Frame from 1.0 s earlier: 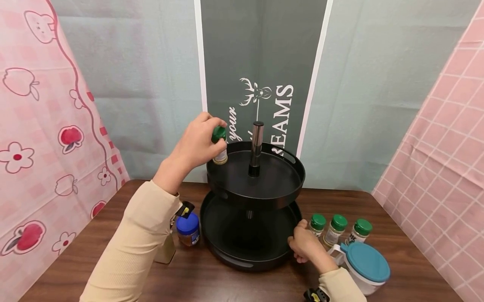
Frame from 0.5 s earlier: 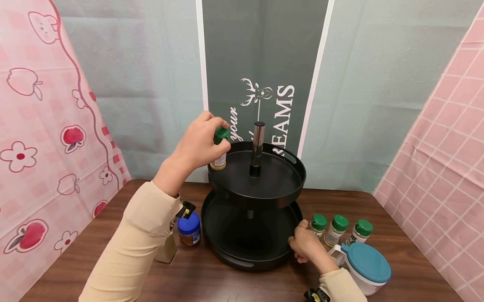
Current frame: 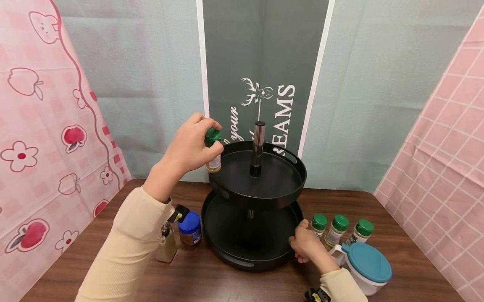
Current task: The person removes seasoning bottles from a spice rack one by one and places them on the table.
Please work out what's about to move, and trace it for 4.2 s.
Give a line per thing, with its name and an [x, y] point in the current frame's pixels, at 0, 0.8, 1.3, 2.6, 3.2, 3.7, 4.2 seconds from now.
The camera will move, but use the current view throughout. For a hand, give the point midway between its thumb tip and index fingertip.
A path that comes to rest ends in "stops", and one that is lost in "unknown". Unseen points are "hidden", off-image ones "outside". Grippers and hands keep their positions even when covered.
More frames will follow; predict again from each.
green-capped seasoning bottle: [213, 151] [193, 162] [182, 175] [151, 197] [137, 208] [135, 224] [138, 233]
left hand: [221, 137] [199, 147] [187, 162] [153, 186] [141, 198] [138, 216] [139, 226]

